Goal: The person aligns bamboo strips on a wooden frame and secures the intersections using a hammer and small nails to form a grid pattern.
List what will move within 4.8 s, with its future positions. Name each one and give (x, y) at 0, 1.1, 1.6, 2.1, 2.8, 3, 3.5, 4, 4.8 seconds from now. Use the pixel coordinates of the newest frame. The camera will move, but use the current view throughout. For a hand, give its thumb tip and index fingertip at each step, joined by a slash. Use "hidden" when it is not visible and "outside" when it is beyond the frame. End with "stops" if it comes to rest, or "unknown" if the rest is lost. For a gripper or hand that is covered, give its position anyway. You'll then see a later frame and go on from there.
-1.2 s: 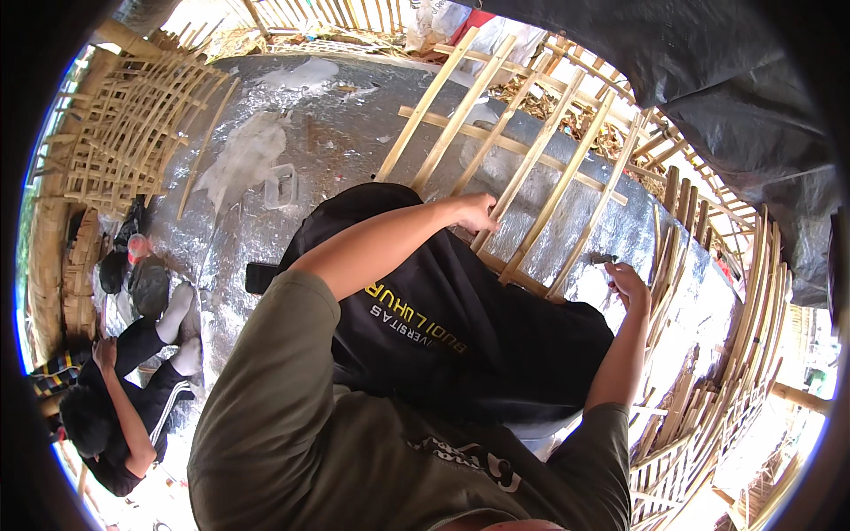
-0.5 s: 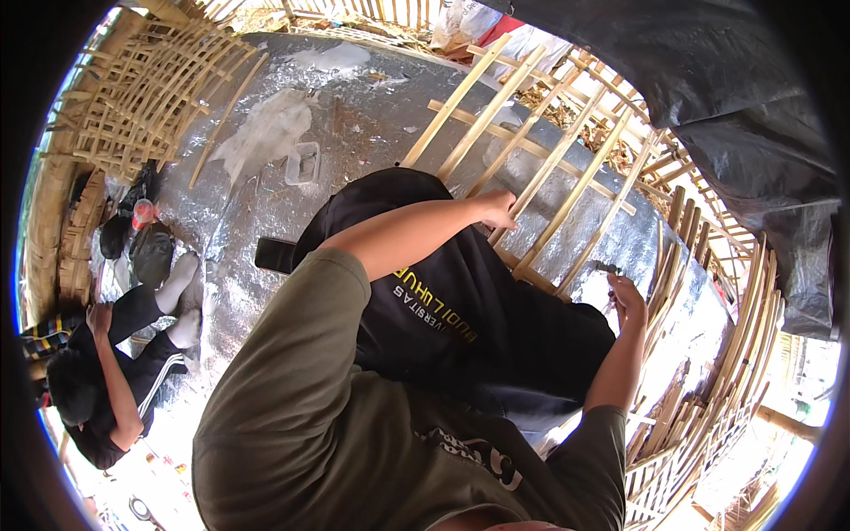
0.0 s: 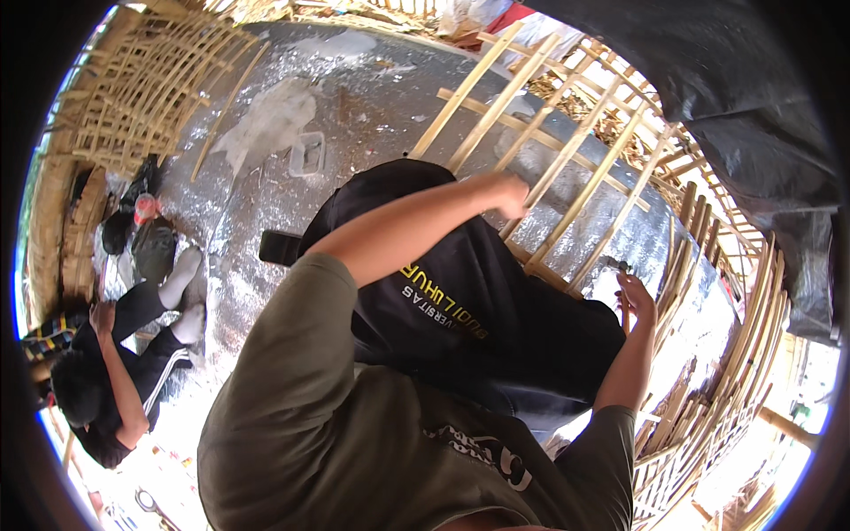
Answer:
thin bamboo strip: (224, 108) (189, 117) (260, 66) (442, 59) (537, 176) (534, 174) (521, 168) (522, 171) (512, 180)
left hand: (528, 214)/(510, 199) (209, 152)/(193, 143) (245, 115)/(242, 110) (384, 95)/(385, 86) (503, 167)/(511, 157) (503, 165)/(509, 156) (518, 171)/(521, 161) (510, 169)/(512, 164) (516, 177)/(519, 177)
right hand: (618, 273)/(621, 275) (624, 301)/(633, 294) (623, 300)/(630, 296) (653, 306)/(652, 307) (579, 223)/(583, 206) (584, 224)/(582, 213) (578, 221)/(582, 206) (589, 234)/(594, 219) (579, 232)/(579, 224)

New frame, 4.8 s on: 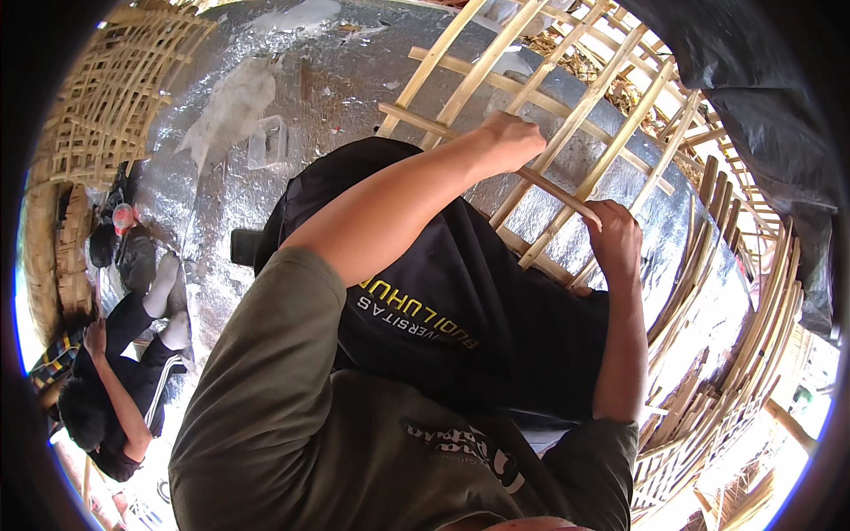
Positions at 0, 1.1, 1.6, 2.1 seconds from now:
thin bamboo strip: (505, 161) (520, 170) stops
left hand: (515, 149)/(518, 150) (500, 160)/(505, 153) stops
right hand: (591, 218)/(591, 208) (620, 243)/(621, 243) (627, 231)/(628, 235) (627, 232)/(626, 236)

